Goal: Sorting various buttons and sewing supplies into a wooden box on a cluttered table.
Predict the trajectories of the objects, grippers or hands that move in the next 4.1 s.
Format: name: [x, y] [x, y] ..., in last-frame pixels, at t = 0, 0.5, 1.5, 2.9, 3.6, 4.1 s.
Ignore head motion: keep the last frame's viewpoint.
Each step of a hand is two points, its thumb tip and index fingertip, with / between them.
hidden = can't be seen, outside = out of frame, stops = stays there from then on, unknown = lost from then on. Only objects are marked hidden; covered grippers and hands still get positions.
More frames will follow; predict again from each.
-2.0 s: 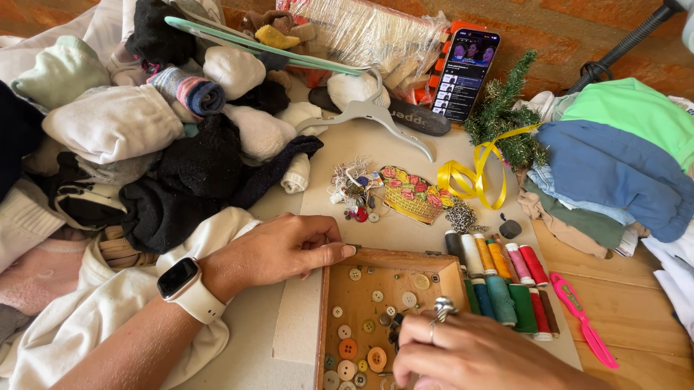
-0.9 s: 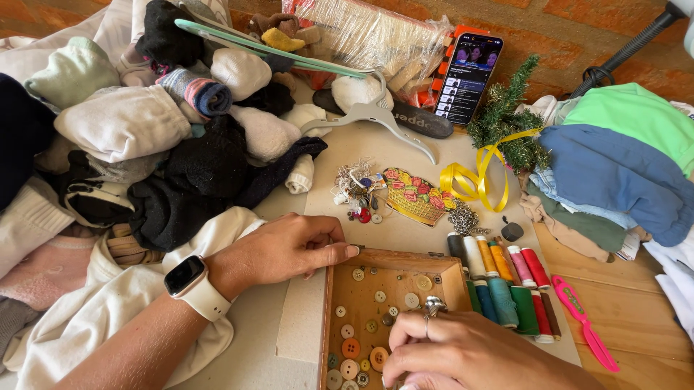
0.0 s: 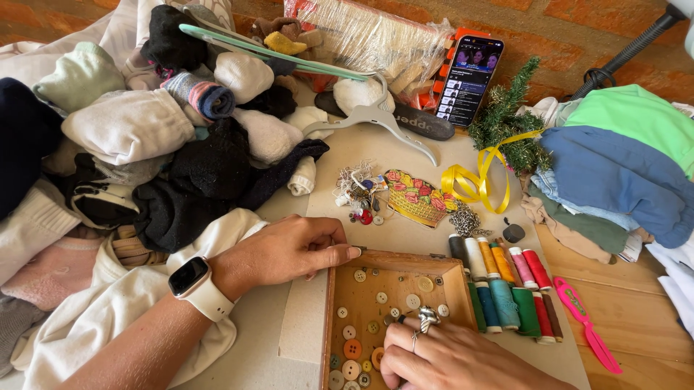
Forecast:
thin metal pin: [390, 374] [390, 374] [390, 374] hidden [388, 300] [388, 265]
right hand: outside/[402, 385] [398, 377]/[401, 364] [411, 370]/[421, 367] [365, 380]/[360, 374] [390, 294]/[378, 299] [399, 269]/[381, 268]

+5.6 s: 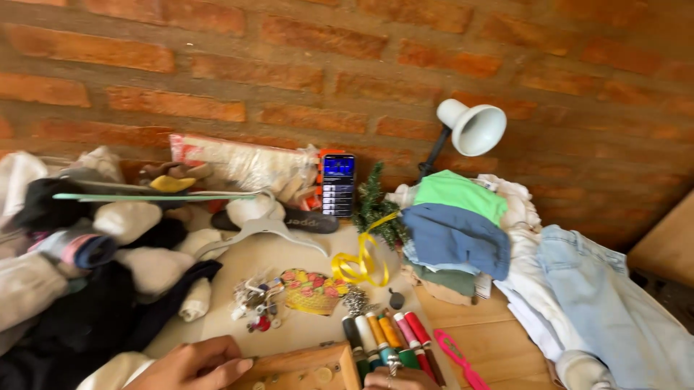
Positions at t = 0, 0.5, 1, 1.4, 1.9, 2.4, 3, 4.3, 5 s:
thin metal pin: hidden hidden hidden [420, 294] [437, 281] [417, 297] hidden hidden hidden
left hand: [247, 363]/[233, 378] [253, 364]/[241, 377] [250, 371]/[216, 376] [245, 372]/[215, 380] [243, 372]/[213, 380] [246, 369]/[212, 381] [246, 370]/[214, 381] [251, 364]/[216, 375] [252, 364]/[218, 376]

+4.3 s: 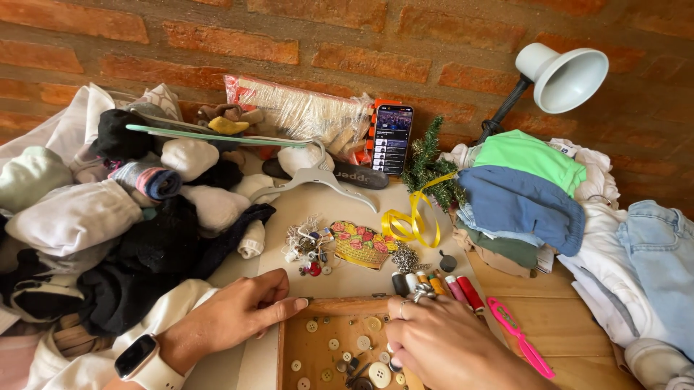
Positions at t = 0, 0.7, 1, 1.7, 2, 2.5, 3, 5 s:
small round metal button: hidden hidden hidden [381, 279] [371, 277] [367, 287] [353, 310] hidden
right hand: [403, 352]/[407, 355] [392, 356]/[393, 345] [386, 348]/[392, 337] [388, 281]/[396, 276] [383, 277]/[361, 270] [373, 282]/[353, 290] [360, 303]/[338, 313] [350, 321]/[345, 341]

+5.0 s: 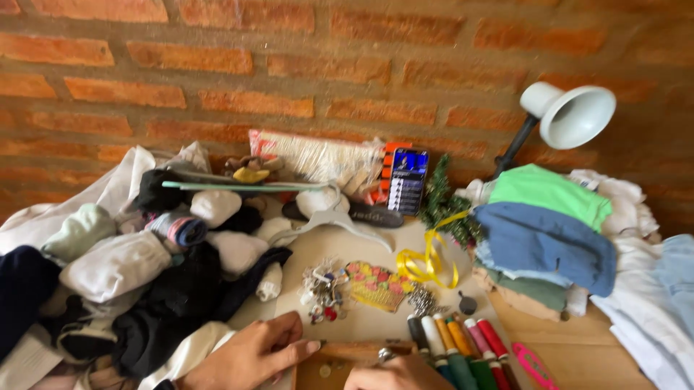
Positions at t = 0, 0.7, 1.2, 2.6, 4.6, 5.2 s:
right hand: [364, 372]/outside outside outside [354, 303]/[349, 301] outside outside

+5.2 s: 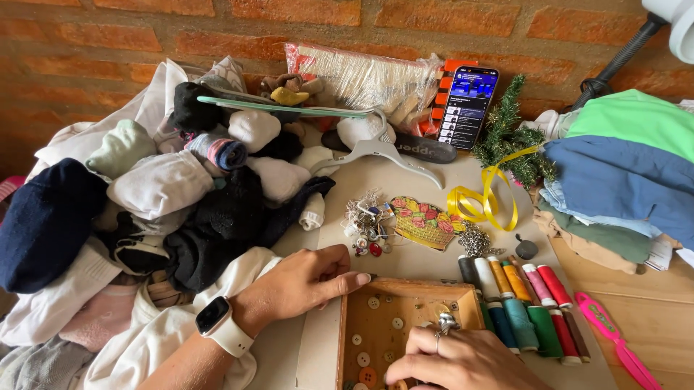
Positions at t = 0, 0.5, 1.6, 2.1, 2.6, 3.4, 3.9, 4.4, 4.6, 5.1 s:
right hand: outside/[396, 383] [407, 371]/[418, 364] outside outside outside outside outside outside outside outside

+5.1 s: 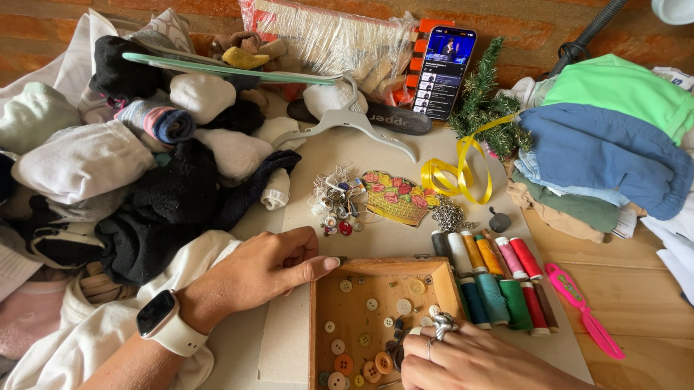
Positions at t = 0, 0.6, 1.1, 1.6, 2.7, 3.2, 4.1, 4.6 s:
right hand: outside/[426, 383] outside/[392, 378] [405, 332]/[408, 322] [364, 178]/[355, 172] [339, 380]/[353, 381] [360, 215]/[362, 213] [414, 296]/[403, 292] [429, 290]/[422, 291]

